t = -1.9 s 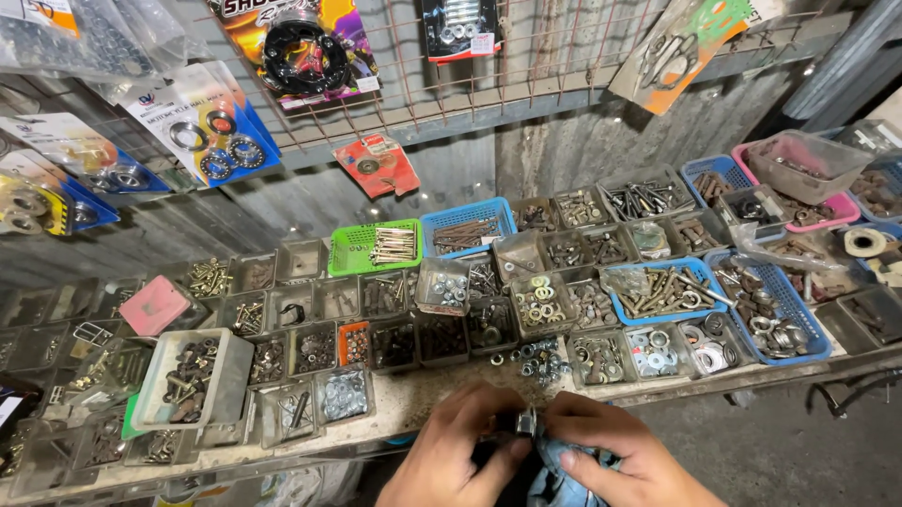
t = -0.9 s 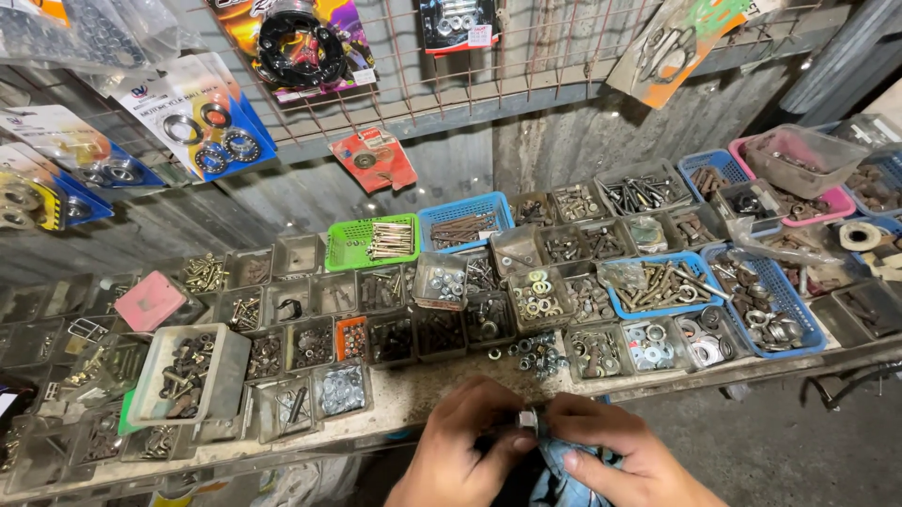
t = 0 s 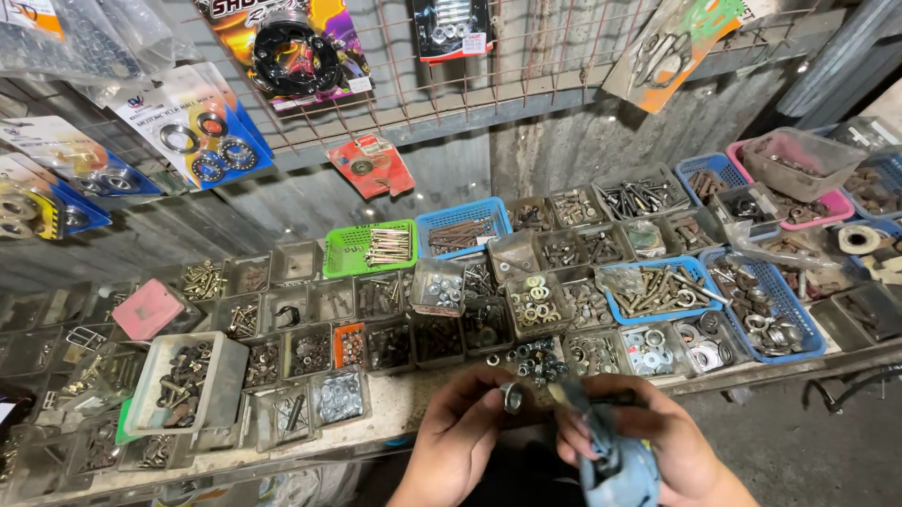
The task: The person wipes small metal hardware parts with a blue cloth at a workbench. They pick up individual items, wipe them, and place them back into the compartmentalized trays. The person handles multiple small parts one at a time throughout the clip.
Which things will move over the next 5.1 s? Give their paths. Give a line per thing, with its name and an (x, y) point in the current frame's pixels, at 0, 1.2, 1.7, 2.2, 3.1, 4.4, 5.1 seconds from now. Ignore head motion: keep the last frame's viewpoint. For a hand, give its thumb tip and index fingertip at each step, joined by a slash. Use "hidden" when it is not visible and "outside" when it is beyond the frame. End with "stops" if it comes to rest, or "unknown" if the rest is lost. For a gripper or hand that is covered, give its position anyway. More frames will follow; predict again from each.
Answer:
blue cloth: (615, 462) (520, 401) (453, 335) (551, 354) (518, 370) (524, 396) (532, 369)
silver flange nut: (512, 399) (480, 360) hidden hidden hidden hidden hidden
left hand: (498, 403)/(512, 382) (478, 377)/(480, 357) (433, 315)/(422, 302) (513, 373)/(510, 362) (498, 361)/(512, 357) (505, 387)/(516, 375) (509, 397)/(523, 399)
right hand: (607, 424)/(581, 385) (519, 370)/(515, 350) (455, 312)/(457, 303) (566, 345)/(557, 331) (530, 381)/(507, 349) (524, 409)/(522, 374) (539, 377)/(540, 350)

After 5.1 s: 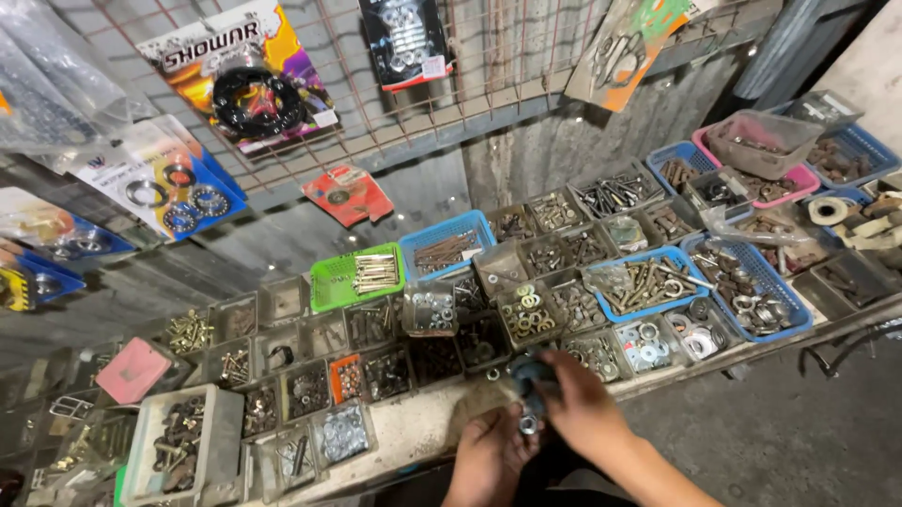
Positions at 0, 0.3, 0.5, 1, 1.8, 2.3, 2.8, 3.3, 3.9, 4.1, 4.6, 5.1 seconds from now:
blue cloth: (530, 380) (535, 398) (534, 383) (538, 372) (507, 380) (495, 376) (518, 355) (474, 381) (477, 361) (537, 375) (564, 393) (506, 384)
silver metal nut: (527, 424) (524, 412) (522, 403) hidden hidden hidden (499, 385) (447, 375) hidden hidden hidden hidden
left hand: (511, 411)/(525, 411) (498, 401)/(513, 388) (515, 415)/(520, 407) (534, 407)/(529, 392) (488, 386)/(496, 363) (476, 381)/(489, 363) (489, 394)/(482, 370) (442, 383)/(438, 376) (455, 370)/(452, 357) (488, 385)/(486, 377) (481, 389)/(483, 380) (492, 389)/(500, 378)
right hand: (539, 387)/(536, 360) (543, 417)/(539, 378) (546, 395)/(543, 363) (547, 380)/(544, 348) (513, 396)/(506, 356) (506, 394)/(495, 355) (536, 376)/(516, 336) (489, 394)/(464, 361) (489, 367)/(469, 332) (546, 368)/(532, 361) (562, 387)/(555, 376) (508, 396)/(501, 361)

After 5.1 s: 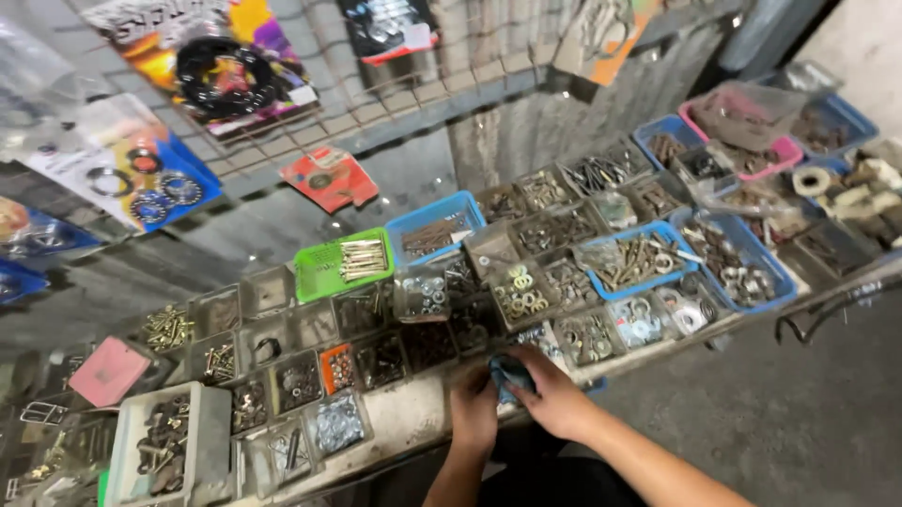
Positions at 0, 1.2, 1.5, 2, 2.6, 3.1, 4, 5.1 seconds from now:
blue cloth: (509, 376) (497, 368) (518, 367) (502, 410) (504, 384) (516, 374) (512, 369) (510, 338)
silver metal nut: hidden hidden (486, 395) (494, 405) (501, 415) (486, 387) hidden hidden
left hand: (493, 382)/(501, 370) (481, 378)/(495, 364) (469, 377)/(482, 369) (482, 411)/(502, 401) (479, 395)/(495, 379) (495, 394)/(486, 374) (496, 399)/(507, 382) (469, 354)/(470, 350)
right hand: (511, 388)/(503, 353) (500, 379)/(495, 346) (517, 377)/(516, 345) (506, 419)/(490, 380) (514, 406)/(505, 362) (522, 385)/(523, 351) (511, 375)/(504, 353) (523, 334)/(505, 320)

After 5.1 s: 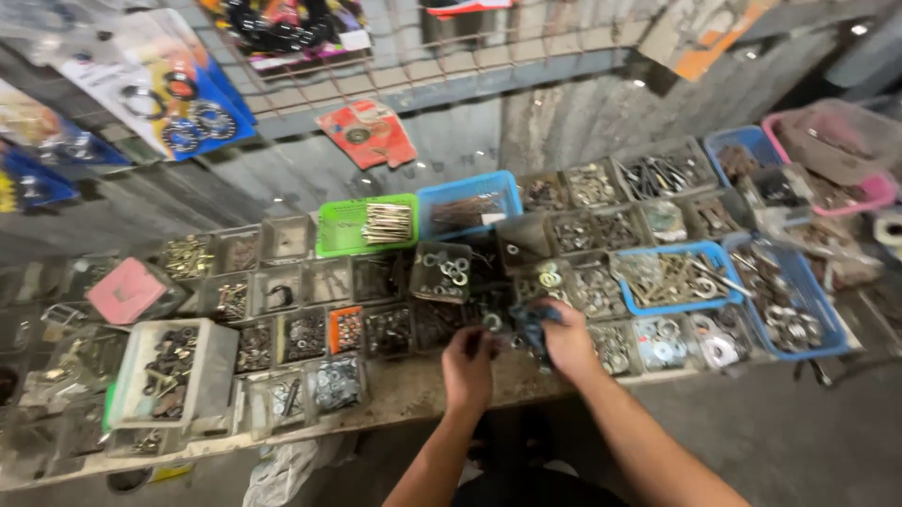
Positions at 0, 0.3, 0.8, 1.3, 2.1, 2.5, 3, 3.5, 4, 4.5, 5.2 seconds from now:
blue cloth: (531, 328) (589, 362) (597, 368) (550, 384) (554, 382) (542, 390) (552, 369) (542, 370) (542, 380) (551, 393) (553, 384)
left hand: (486, 338)/(488, 332) (532, 362)/(530, 358) (518, 365)/(517, 366) (533, 383)/(545, 369) (520, 387)/(511, 374) (522, 392)/(529, 374) (517, 382)/(518, 362) (522, 363)/(534, 360) (519, 372)/(533, 368) (519, 379)/(536, 374) (525, 377)/(536, 373)
right hand: (546, 328)/(531, 309) (572, 355)/(584, 369) (583, 376)/(601, 349) (559, 395)/(545, 366) (548, 384)/(569, 352) (541, 394)/(553, 365) (560, 375)/(573, 338) (546, 363)/(542, 345) (543, 368)/(546, 348) (561, 375)/(547, 355) (545, 382)/(553, 362)

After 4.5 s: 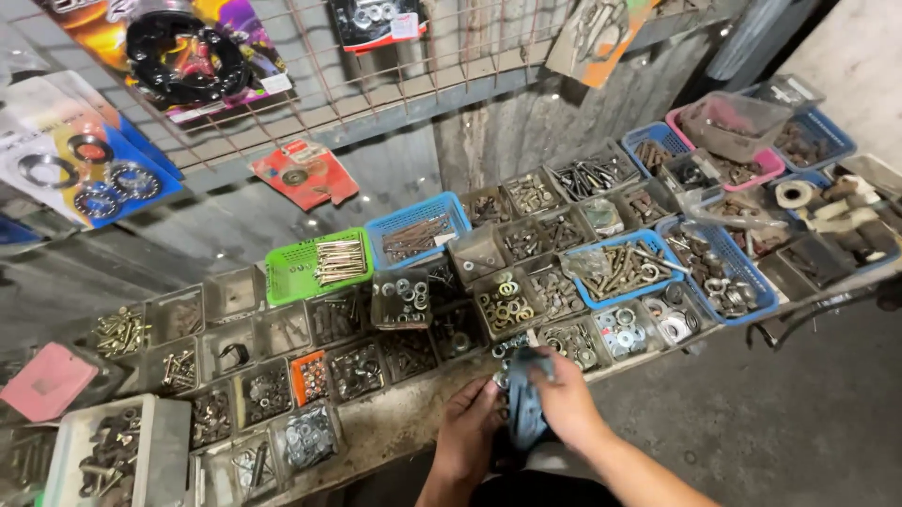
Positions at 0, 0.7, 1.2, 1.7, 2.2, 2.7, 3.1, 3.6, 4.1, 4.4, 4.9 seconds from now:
blue cloth: (526, 396) (526, 385) (524, 383) (525, 397) (542, 439) (537, 452) (526, 415) (534, 396) (512, 397) (426, 330) (542, 367)
small metal nut: (500, 382) hidden hidden (495, 395) (510, 387) (513, 397) (504, 411) (492, 428) hidden hidden hidden
left hand: (492, 387)/(508, 379) (498, 384)/(508, 378) (501, 389)/(506, 374) (479, 380)/(490, 369) (503, 398)/(507, 384) (507, 408)/(509, 393) (500, 425)/(499, 388) (514, 422)/(493, 378) (475, 391)/(464, 369) (402, 320)/(397, 303) (510, 382)/(507, 378)
right hand: (532, 375)/(516, 358) (518, 385)/(523, 364) (520, 397)/(511, 366) (523, 407)/(509, 379) (542, 420)/(529, 412) (542, 438)/(528, 427) (533, 426)/(518, 374) (531, 405)/(534, 363) (509, 400)/(506, 375) (421, 314)/(417, 307) (538, 350)/(526, 349)

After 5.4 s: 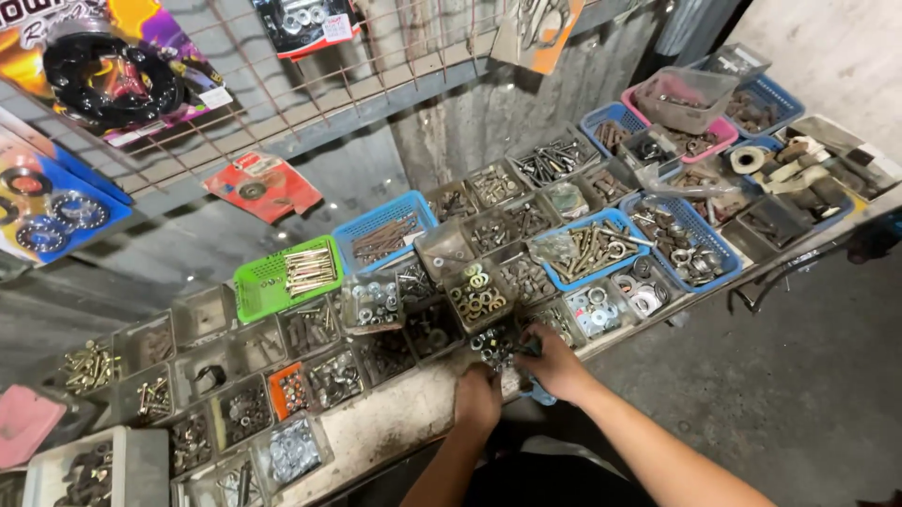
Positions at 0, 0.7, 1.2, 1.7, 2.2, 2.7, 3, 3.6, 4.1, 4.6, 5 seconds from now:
blue cloth: (533, 369) (518, 377) (523, 351) (516, 373) (525, 363) (508, 369) (498, 381) (508, 372) (517, 380) (511, 405) (502, 382)
small metal fastener: hidden hidden hidden hidden hidden (482, 368) (482, 367) (481, 366) (486, 368) (479, 369) (472, 395)
left hand: (497, 378)/(493, 377) (500, 383)/(485, 367) (492, 382)/(479, 363) (491, 392)/(478, 358) (482, 374)/(468, 362) (471, 374)/(482, 368) (468, 376)/(480, 383) (473, 372)/(482, 366) (483, 376)/(485, 370) (472, 370)/(470, 364) (488, 387)/(479, 369)
right hand: (521, 362)/(523, 351) (508, 371)/(496, 359) (512, 377)/(517, 338) (515, 364)/(500, 368) (530, 336)/(523, 338) (493, 377)/(488, 368) (506, 387)/(485, 376) (495, 377)/(496, 364) (503, 380)/(497, 370) (506, 394)/(492, 391) (493, 390)/(488, 362)

